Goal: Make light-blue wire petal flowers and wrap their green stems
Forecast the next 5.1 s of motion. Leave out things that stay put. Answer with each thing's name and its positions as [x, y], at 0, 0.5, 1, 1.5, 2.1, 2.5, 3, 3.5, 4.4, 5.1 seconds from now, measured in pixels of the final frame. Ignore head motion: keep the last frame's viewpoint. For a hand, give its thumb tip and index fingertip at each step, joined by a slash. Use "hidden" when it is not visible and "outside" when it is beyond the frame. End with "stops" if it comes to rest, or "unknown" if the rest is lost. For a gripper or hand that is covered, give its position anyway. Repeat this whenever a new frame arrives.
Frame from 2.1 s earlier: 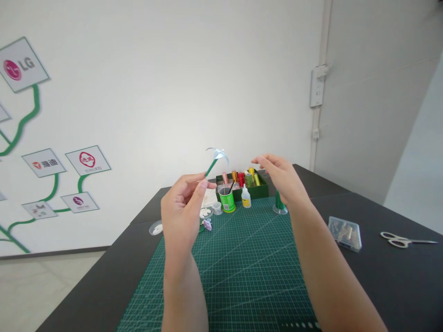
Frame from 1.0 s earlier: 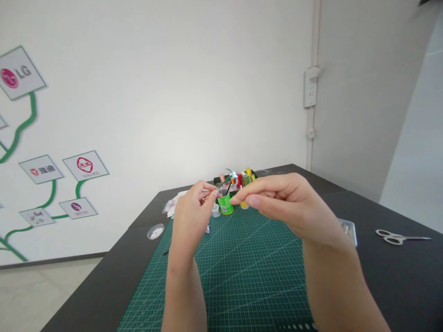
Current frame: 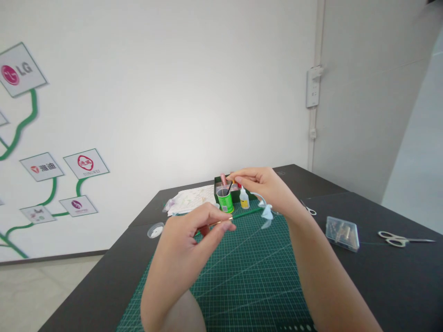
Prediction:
light-blue wire petal flower with green stem: [256, 212] [194, 166] [212, 164] [215, 162] [244, 204] [271, 234] [254, 215] [195, 165] [219, 168] [260, 224]
left hand: [228, 221]/[232, 228] [187, 188]/[187, 182] [202, 185]/[201, 181] [207, 183]/[207, 177] [227, 213]/[230, 217] [241, 236]/[245, 244] [225, 224]/[229, 230] [189, 183]/[188, 179] [210, 183]/[210, 181] [239, 228]/[242, 236]
right hand: [233, 179]/[224, 181] [239, 176]/[231, 180] [234, 173]/[224, 169] [225, 186]/[213, 189] [247, 189]/[235, 198] [245, 170]/[234, 173] [227, 185]/[220, 193] [230, 185]/[224, 197] [226, 191]/[212, 192] [242, 169]/[231, 176]

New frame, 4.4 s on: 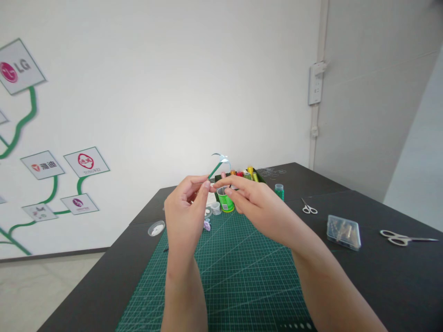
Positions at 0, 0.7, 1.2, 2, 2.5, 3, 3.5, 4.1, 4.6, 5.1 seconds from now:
light-blue wire petal flower with green stem: [219, 166] [261, 223] [251, 202] [216, 162] [228, 162] [232, 160] [224, 167] [212, 180] [223, 168] [233, 162]
left hand: [209, 182]/[210, 180] [239, 227]/[242, 235] [227, 213]/[228, 221] [208, 180]/[209, 178] [220, 180]/[221, 178] [224, 179]/[216, 172] [217, 177]/[221, 170] [213, 174]/[222, 173] [217, 179]/[225, 173] [221, 181]/[227, 186]
right hand: [226, 190]/[212, 191] [242, 168]/[231, 174] [226, 178]/[220, 184] [244, 162]/[245, 169] [217, 181]/[213, 180] [221, 173]/[222, 175] [217, 180]/[219, 185] [206, 194]/[211, 201] [216, 182]/[217, 188] [223, 173]/[223, 180]

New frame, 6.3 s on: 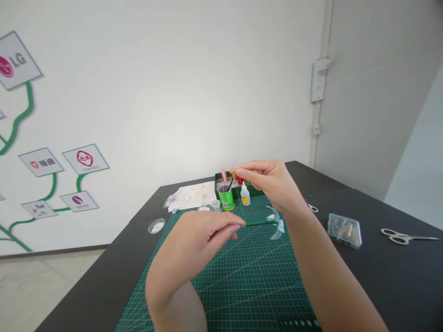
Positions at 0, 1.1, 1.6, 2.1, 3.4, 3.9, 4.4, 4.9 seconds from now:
light-blue wire petal flower with green stem: [267, 222] [182, 149] [175, 149] [226, 154] [272, 201] [230, 159] [181, 150] [178, 152]
left hand: [235, 225]/[245, 232] [180, 167]/[180, 161] [176, 168]/[176, 161] [214, 173]/[217, 165] [240, 209]/[244, 215] [211, 181]/[215, 174] [177, 174]/[175, 167] [173, 176]/[171, 170]
right hand: [234, 171]/[229, 172] [259, 162]/[254, 164] [296, 158]/[292, 160] [241, 168]/[230, 166] [241, 167]/[236, 171] [236, 178]/[232, 182] [263, 160]/[258, 164] [292, 164]/[283, 164]

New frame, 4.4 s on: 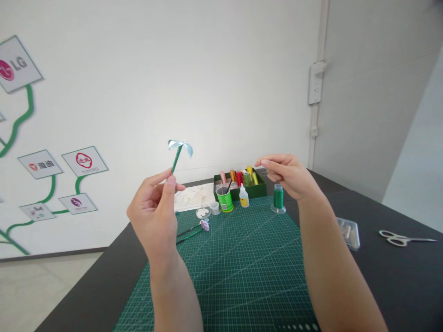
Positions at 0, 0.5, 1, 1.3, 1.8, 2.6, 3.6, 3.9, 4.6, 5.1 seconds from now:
light-blue wire petal flower with green stem: [178, 153] [175, 155] [223, 159] [225, 158] [241, 204] [258, 219] [213, 165] [223, 166] [218, 160] [260, 220]
left hand: [173, 177]/[172, 170] [170, 179]/[168, 173] [213, 179]/[212, 173] [216, 178]/[215, 173] [222, 212]/[227, 219] [221, 225]/[228, 231] [197, 184]/[201, 179] [207, 184]/[211, 178] [208, 180]/[207, 173] [233, 220]/[240, 229]
right hand: [259, 163]/[255, 166] [289, 166]/[281, 165] [222, 176]/[210, 173] [218, 175]/[213, 180] [238, 181]/[233, 186] [232, 180]/[227, 179] [250, 162]/[245, 157] [222, 192]/[208, 179] [224, 192]/[221, 203] [241, 182]/[232, 185]

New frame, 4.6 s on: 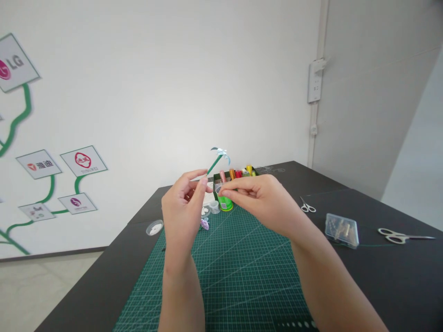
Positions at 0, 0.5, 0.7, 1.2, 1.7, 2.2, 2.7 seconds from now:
light-blue wire petal flower with green stem: [217, 160] [260, 220] [260, 222] [236, 180] [229, 171] [241, 181] [257, 210]
left hand: [207, 179]/[207, 172] [233, 220]/[239, 229] [232, 223]/[241, 232] [214, 198]/[218, 197] [212, 188]/[215, 182] [220, 193]/[225, 191] [232, 215]/[240, 221]
right hand: [223, 192]/[220, 203] [240, 182]/[231, 184] [235, 175]/[227, 176] [225, 188]/[222, 192] [236, 210]/[233, 218] [256, 222]/[252, 228] [244, 203]/[238, 205]

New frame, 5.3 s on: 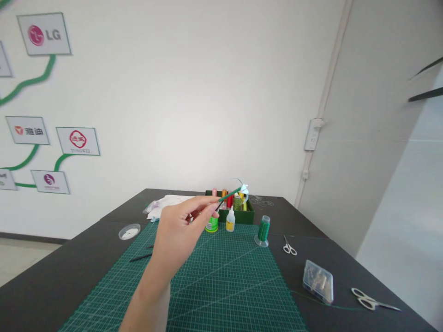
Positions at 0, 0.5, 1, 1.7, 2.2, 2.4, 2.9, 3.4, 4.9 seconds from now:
light-blue wire petal flower with green stem: [236, 191] [239, 191] [242, 192] [237, 199] [260, 251] [265, 250] [230, 181] [230, 182] [265, 238]
left hand: [214, 205]/[221, 202] [215, 205]/[223, 201] [217, 207]/[227, 204] [219, 209]/[227, 211] [237, 251]/[239, 260] [238, 250]/[240, 259] [211, 197]/[216, 191] [213, 198]/[219, 192] [232, 238]/[232, 247]

